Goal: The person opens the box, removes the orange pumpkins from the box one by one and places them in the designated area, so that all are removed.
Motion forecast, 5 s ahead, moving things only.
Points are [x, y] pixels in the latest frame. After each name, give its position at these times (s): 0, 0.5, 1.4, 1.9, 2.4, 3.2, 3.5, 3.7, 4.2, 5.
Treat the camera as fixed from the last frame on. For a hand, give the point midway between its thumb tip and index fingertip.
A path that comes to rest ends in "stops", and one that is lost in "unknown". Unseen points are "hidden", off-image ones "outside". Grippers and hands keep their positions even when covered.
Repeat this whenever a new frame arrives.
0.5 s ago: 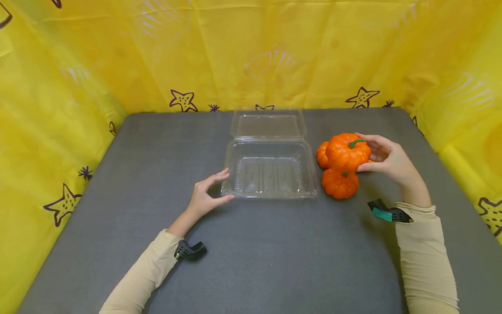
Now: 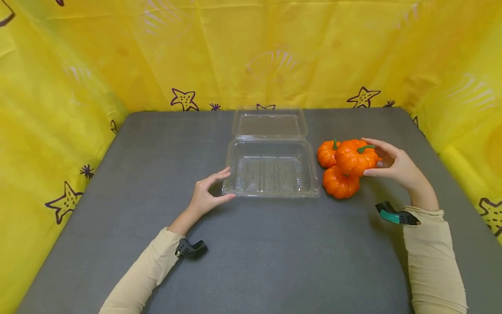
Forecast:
orange pumpkin with green stem: [356, 158] [361, 162] [376, 164] [381, 168] [381, 175] [379, 184] stops
right hand: [363, 156] [369, 161] [384, 163] [389, 166] [388, 173] [385, 181] stops

